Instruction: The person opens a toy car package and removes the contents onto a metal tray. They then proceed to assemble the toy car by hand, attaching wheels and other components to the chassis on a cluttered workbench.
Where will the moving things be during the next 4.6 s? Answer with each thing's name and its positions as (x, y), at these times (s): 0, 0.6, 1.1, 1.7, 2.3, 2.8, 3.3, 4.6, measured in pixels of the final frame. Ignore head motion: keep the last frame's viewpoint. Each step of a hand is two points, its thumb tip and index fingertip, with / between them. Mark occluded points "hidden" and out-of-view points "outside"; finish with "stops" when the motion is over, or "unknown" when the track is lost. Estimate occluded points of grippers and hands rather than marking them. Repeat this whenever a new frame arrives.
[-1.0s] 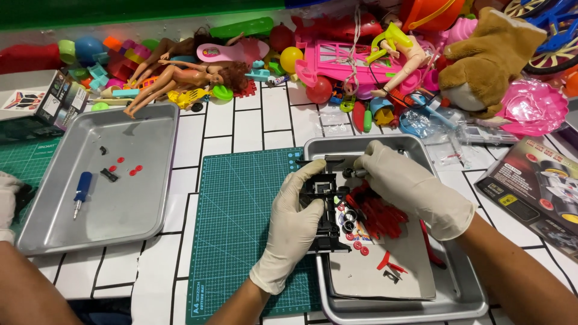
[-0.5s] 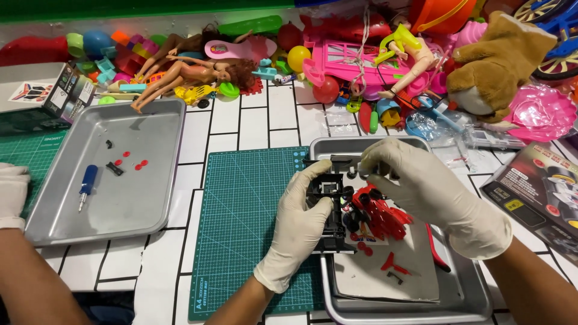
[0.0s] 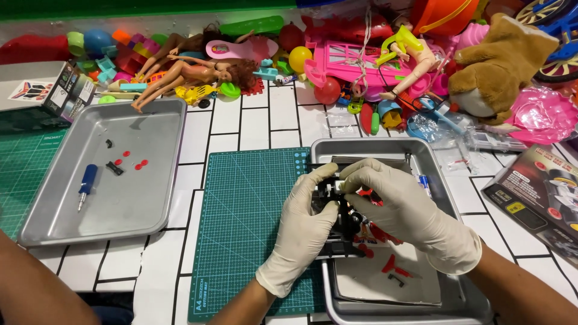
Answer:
left hand: (332, 203)/(335, 166) (328, 195)/(335, 167) (326, 184)/(332, 170) (328, 185)/(327, 186) (327, 187)/(328, 188) (328, 188)/(328, 189) (323, 185)/(328, 178) (331, 191)/(330, 188)
right hand: (351, 196)/(348, 189) (345, 197)/(343, 192) (343, 192)/(337, 185) (342, 191)/(336, 175) (339, 195)/(338, 178) (339, 199)/(337, 181) (350, 182)/(348, 175) (343, 190)/(344, 192)

